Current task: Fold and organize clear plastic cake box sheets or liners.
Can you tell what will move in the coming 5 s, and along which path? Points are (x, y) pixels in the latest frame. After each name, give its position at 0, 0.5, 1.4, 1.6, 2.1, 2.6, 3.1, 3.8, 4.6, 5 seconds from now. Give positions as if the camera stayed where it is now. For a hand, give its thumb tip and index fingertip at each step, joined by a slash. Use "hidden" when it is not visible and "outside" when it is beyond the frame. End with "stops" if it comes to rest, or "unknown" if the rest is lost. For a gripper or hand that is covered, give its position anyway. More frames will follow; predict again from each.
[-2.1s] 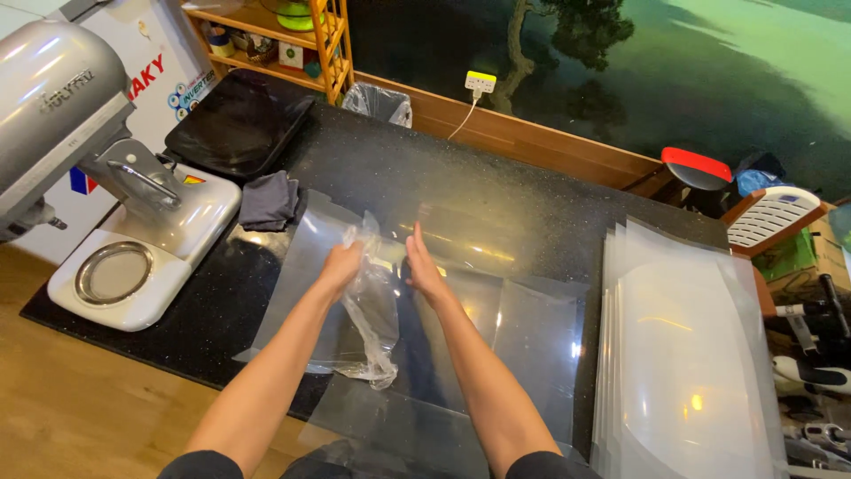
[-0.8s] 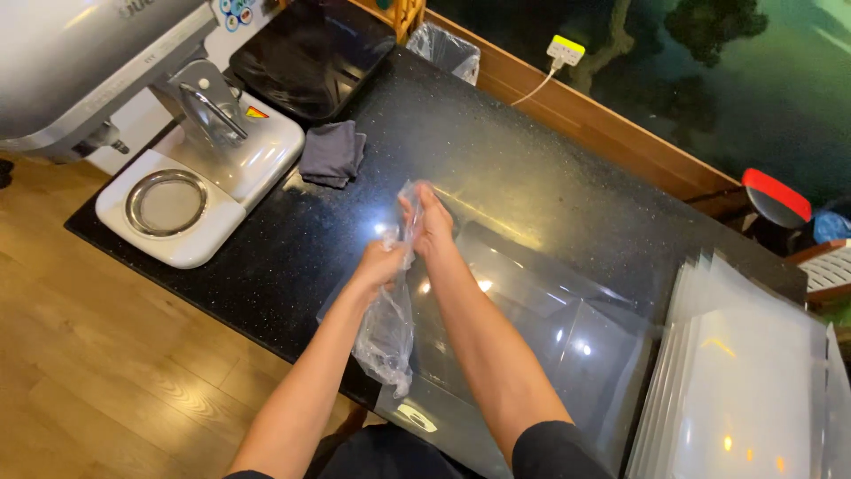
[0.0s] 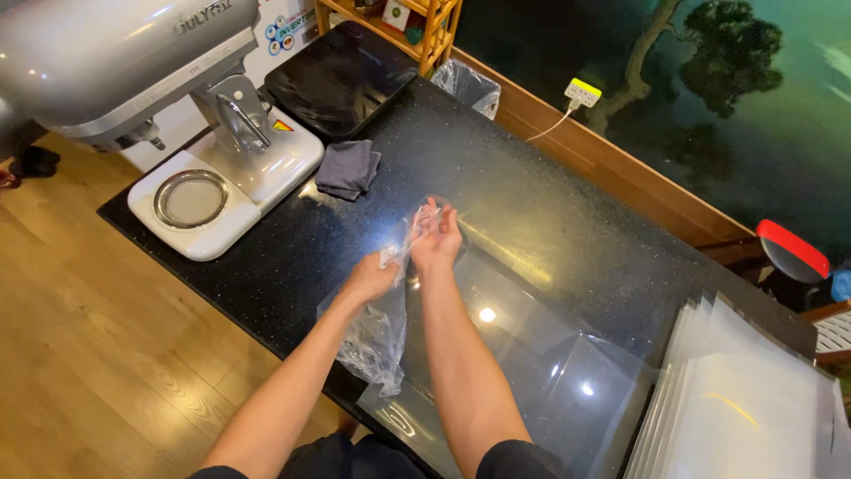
clear plastic cake box sheet: (499, 359) (492, 353) (500, 352) (500, 352) (500, 352) (500, 352) (490, 346) (482, 337) (480, 334) (483, 328)
thin protective plastic film: (376, 326) (376, 325) (381, 312) (375, 315) (358, 298) (347, 280) (278, 243) (355, 248) (346, 252) (341, 253)
left hand: (395, 263)/(394, 262) (395, 263)/(398, 263) (384, 275)/(391, 244) (375, 267)/(382, 252) (370, 247)/(378, 231) (352, 300)/(354, 271) (284, 237)/(287, 231) (350, 252)/(343, 239) (340, 253)/(335, 244) (333, 254)/(329, 244)
right hand: (455, 210)/(448, 208) (448, 207)/(439, 210) (401, 258)/(401, 263) (410, 265)/(404, 263) (360, 290)/(372, 299) (377, 260)/(367, 259) (350, 313)/(357, 304) (319, 325)/(313, 319) (318, 310)/(322, 322) (305, 328)/(340, 338)

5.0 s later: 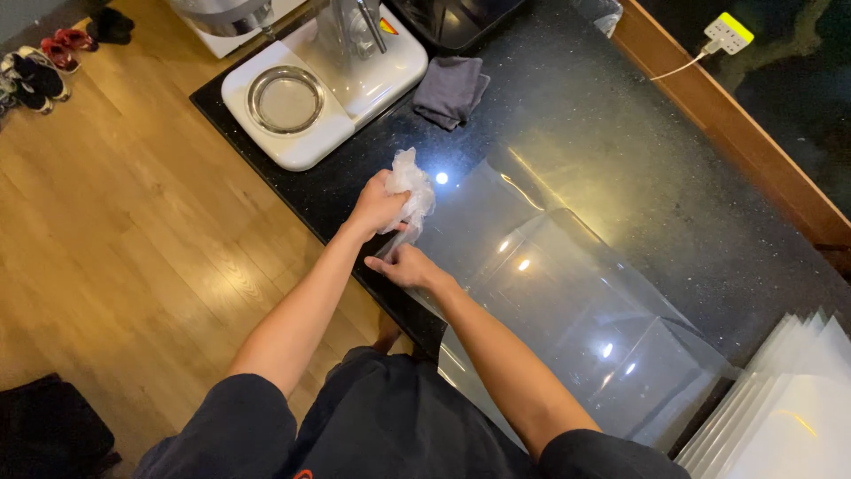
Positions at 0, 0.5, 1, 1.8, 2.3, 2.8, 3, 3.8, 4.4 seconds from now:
clear plastic cake box sheet: (552, 306) (555, 303) (589, 334) (589, 334) (589, 334) (589, 334) (589, 334) (589, 343) (584, 331)
thin protective plastic film: (411, 189) (395, 177) (461, 186) (516, 198) (569, 218) outside (670, 23) hidden hidden
left hand: (411, 193)/(406, 180) (396, 182)/(387, 165) (475, 207)/(475, 198) (544, 157)/(540, 186) (592, 189)/(598, 151) (450, 193)/(455, 198) (452, 241)/(452, 239) (505, 341)/(499, 331) (452, 328)/(467, 317)
right hand: (368, 262)/(398, 278) (390, 229)/(391, 246) (479, 173)/(467, 179) (615, 210)/(574, 215) (625, 183)/(586, 206) outside outside (712, 440)/(705, 411) outside/(673, 468)

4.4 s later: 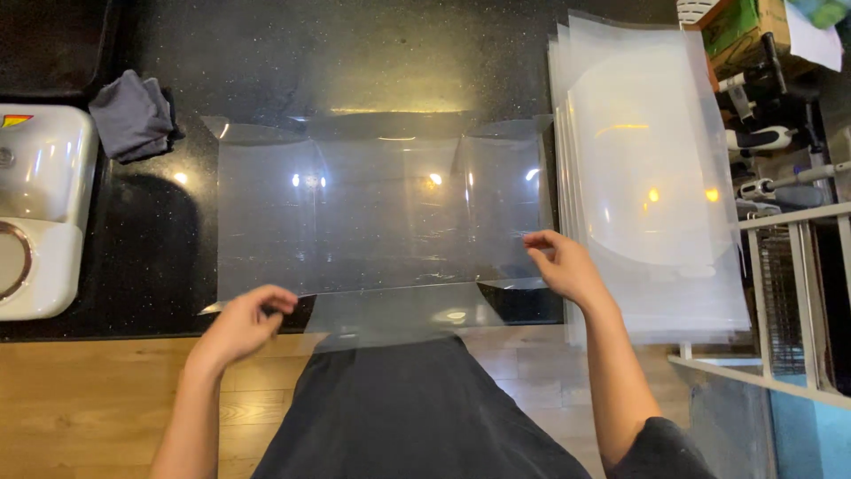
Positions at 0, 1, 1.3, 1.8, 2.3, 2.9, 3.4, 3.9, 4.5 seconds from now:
clear plastic cake box sheet: (388, 216) (374, 212) (371, 218) (357, 204) (362, 212) (358, 198) (362, 198) (378, 200) (372, 205)
thin protective plastic film: hidden hidden hidden hidden hidden (273, 222) (283, 221) (307, 211) (298, 243)
left hand: (284, 318)/(295, 297) (300, 216)/(300, 226) (295, 211)/(298, 224) (278, 213)/(283, 216) (274, 215)/(279, 207) (267, 219)/(264, 216) (274, 216)/(287, 219) (296, 216)/(293, 226) (281, 221)/(270, 226)
right hand: (528, 255)/(526, 241) (467, 202)/(458, 191) (317, 198)/(317, 183) (283, 222)/(294, 224) (281, 212)/(288, 215) (282, 205)/(288, 208) (273, 213)/(277, 211) (311, 136)/(310, 131) (331, 112)/(340, 96)

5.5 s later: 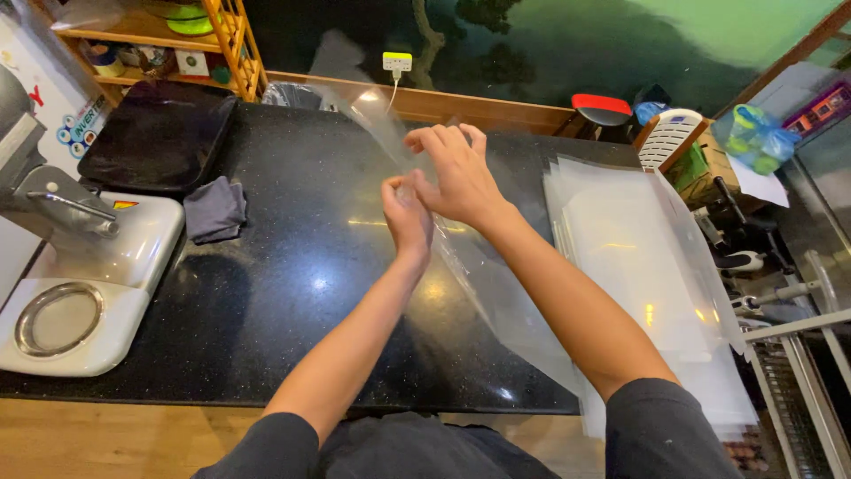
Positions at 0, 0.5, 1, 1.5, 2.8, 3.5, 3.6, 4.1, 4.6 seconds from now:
clear plastic cake box sheet: (465, 246) (456, 221) (448, 202) (455, 201) (463, 193) (462, 185) (462, 185) (460, 193) (465, 199)
thin protective plastic film: (439, 233) (427, 214) (422, 187) (426, 185) (435, 171) (439, 170) (438, 170) (440, 185) (446, 184)
left hand: (415, 175)/(413, 183) (410, 99)/(415, 104) (409, 76)/(419, 86) (432, 56)/(411, 68) (448, 39)/(437, 23) (460, 43)/(467, 74) (461, 45)/(467, 68) (443, 53)/(463, 66) (472, 57)/(466, 58)
right hand: (417, 178)/(412, 146) (436, 106)/(446, 99) (460, 77)/(481, 84) (455, 92)/(477, 99) (464, 102)/(475, 87) (470, 94)/(482, 79) (467, 94)/(482, 80) (464, 102)/(476, 91) (464, 104)/(478, 95)

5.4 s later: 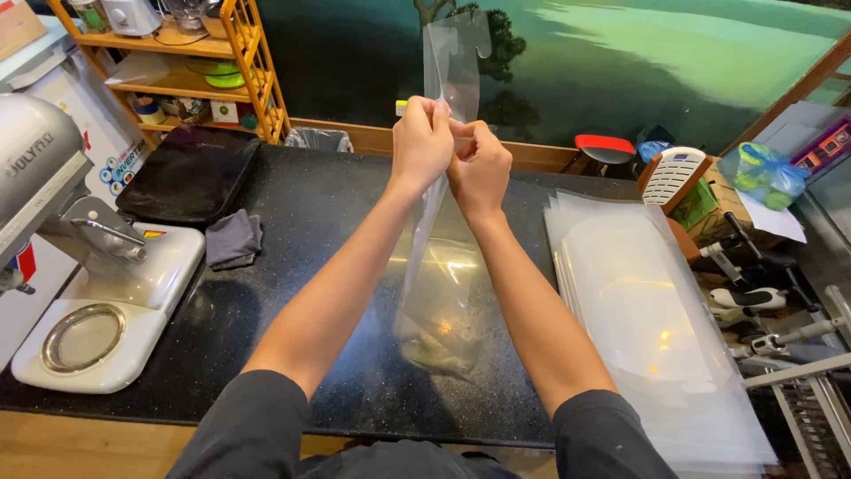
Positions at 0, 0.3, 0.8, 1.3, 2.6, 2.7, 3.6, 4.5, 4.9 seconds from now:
clear plastic cake box sheet: (445, 226) (446, 223) (444, 225) (443, 218) (463, 206) (469, 205) (471, 222) (409, 229) (403, 235)
thin protective plastic film: (432, 206) (433, 200) (428, 198) (433, 188) (408, 164) (404, 162) (407, 186) (412, 150) (416, 195)
left hand: (444, 102)/(441, 112) (450, 100)/(450, 107) (441, 93)/(441, 98) (426, 58)/(426, 66) (378, 109)/(367, 108) (365, 112)/(355, 114) (402, 122)/(398, 118) (426, 102)/(419, 104) (412, 171)/(413, 181)
right hand: (450, 142)/(457, 135) (449, 139)/(459, 135) (452, 126)/(468, 122) (453, 129)/(464, 117) (543, 123)/(561, 127) (560, 124)/(579, 129) (614, 192)/(629, 202) (546, 241)/(562, 260) (483, 175)/(510, 164)

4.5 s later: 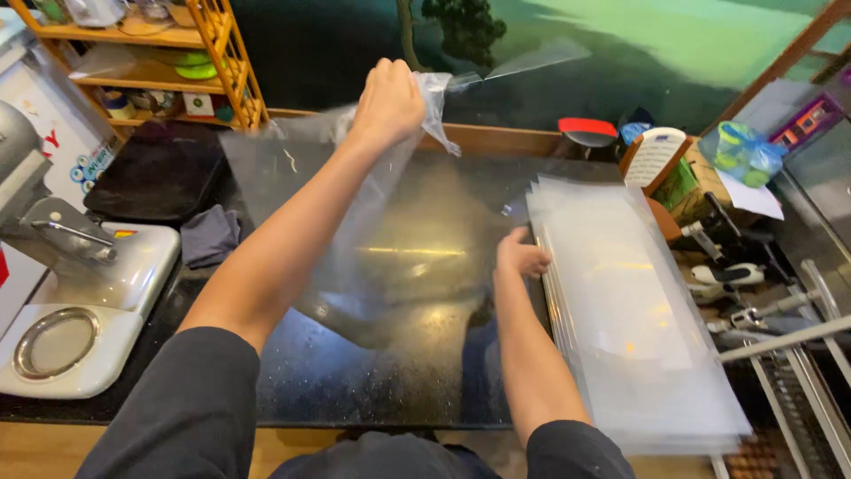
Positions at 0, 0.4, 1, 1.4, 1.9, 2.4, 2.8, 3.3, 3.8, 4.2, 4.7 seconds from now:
clear plastic cake box sheet: (399, 220) (393, 229) (376, 234) (401, 228) (406, 216) (398, 230) (397, 229) (404, 220) (394, 232) (400, 241) (407, 252)
thin protective plastic film: (399, 140) (405, 186) (404, 171) (331, 143) (280, 176) (290, 214) (286, 213) (264, 208) (268, 190) (255, 177) (253, 184)
left hand: (412, 88)/(405, 89) (400, 161)/(401, 171) (414, 178)/(401, 178) (313, 139)/(310, 141) (216, 175)/(229, 175) (284, 214)/(277, 194) (273, 199)/(280, 202) (219, 173)/(243, 185) (278, 158)/(281, 168) (249, 161)/(256, 166) (252, 148)/(240, 156)
right hand: (539, 228)/(555, 246) (474, 164)/(502, 152) (462, 185)/(484, 169) (505, 171)/(527, 154) (526, 167)/(545, 150) (516, 169)/(535, 152) (512, 165)/(529, 151) (520, 161)/(532, 151) (361, 175)/(374, 150) (329, 169)/(356, 165) (327, 167)/(359, 166)

